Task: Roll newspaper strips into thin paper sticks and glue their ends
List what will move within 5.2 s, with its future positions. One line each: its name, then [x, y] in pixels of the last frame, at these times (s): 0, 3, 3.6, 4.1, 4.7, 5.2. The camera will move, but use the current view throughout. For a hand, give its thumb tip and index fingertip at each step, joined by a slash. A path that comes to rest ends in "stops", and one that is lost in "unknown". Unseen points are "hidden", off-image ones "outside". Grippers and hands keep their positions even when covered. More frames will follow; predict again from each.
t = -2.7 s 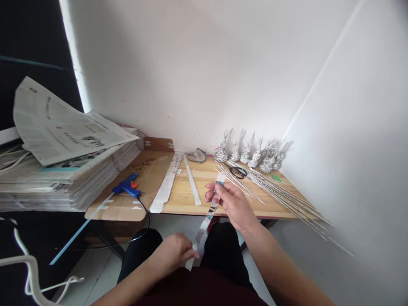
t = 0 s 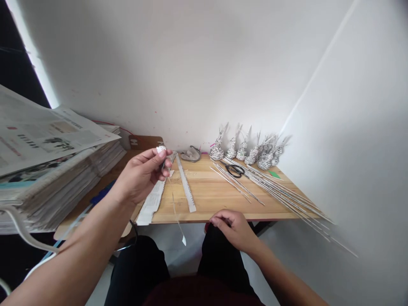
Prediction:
newspaper strip with colored print: [174, 204] [187, 190] [190, 196] [190, 193] stops
left hand: [167, 154]/[170, 153] [197, 159]/[200, 161] stops
right hand: [215, 217]/[211, 222] [192, 155]/[193, 157] [195, 157]/[195, 157] [196, 154]/[198, 155] stops

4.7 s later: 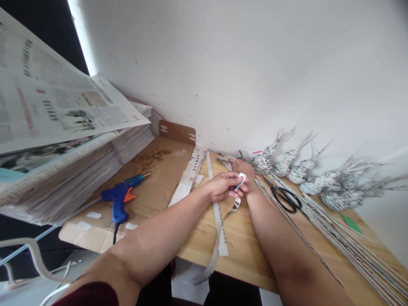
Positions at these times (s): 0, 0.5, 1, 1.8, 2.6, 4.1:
crumpled grey cloth: [227, 159] [226, 161] [226, 161] [237, 157] [226, 160] [229, 158]
left hand: [244, 179]/[248, 181] [243, 176]/[247, 178] [243, 177]/[247, 178] [249, 184]/[253, 187] [249, 184]/[253, 187] [250, 187]/[254, 190]
right hand: [231, 160]/[234, 167] [233, 160]/[233, 165] [231, 164]/[231, 164] [243, 159]/[240, 154] [236, 160]/[236, 148] [235, 166]/[230, 160]

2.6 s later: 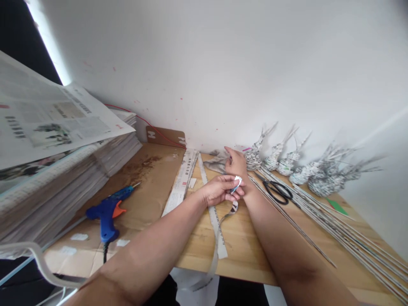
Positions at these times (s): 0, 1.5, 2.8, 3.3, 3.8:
crumpled grey cloth: [217, 161] [220, 158] [218, 163] [223, 148] [218, 158]
right hand: [226, 159]/[225, 147] [226, 166]/[221, 160] [222, 170]/[220, 159] [226, 149]/[229, 149] [222, 161]/[228, 154]

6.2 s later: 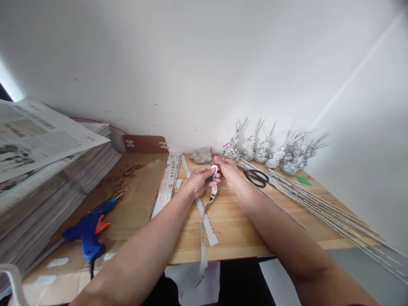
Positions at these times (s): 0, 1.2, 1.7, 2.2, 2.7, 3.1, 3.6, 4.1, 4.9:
newspaper strip with colored print: [203, 218] [209, 211] [208, 217] [223, 225] [218, 227] [222, 220] [222, 222] [218, 217] [214, 219]

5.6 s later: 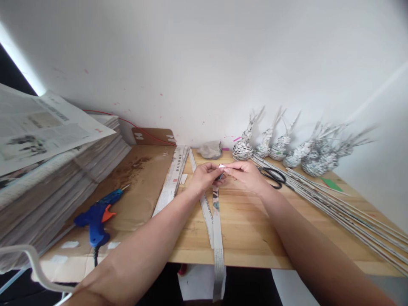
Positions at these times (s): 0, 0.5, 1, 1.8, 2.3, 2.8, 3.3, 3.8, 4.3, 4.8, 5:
newspaper strip with colored print: [217, 219] [215, 220] [216, 220] [210, 219] [211, 216] [210, 217] [209, 218] [206, 219] stops
left hand: [227, 168]/[222, 171] [227, 168]/[222, 171] [228, 169]/[223, 171] [227, 167]/[223, 171] [228, 171]/[225, 172] [228, 168]/[227, 173] [228, 168]/[227, 176] stops

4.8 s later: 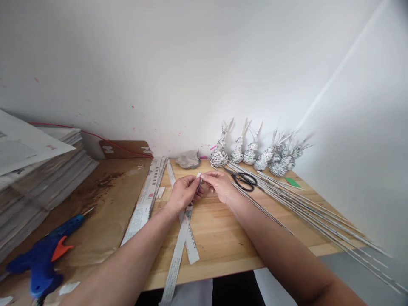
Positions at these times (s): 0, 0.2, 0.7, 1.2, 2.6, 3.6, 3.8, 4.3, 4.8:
newspaper strip with colored print: [183, 233] [183, 234] [182, 234] [181, 237] [181, 237] [180, 234] [179, 235] [176, 239] [176, 239]

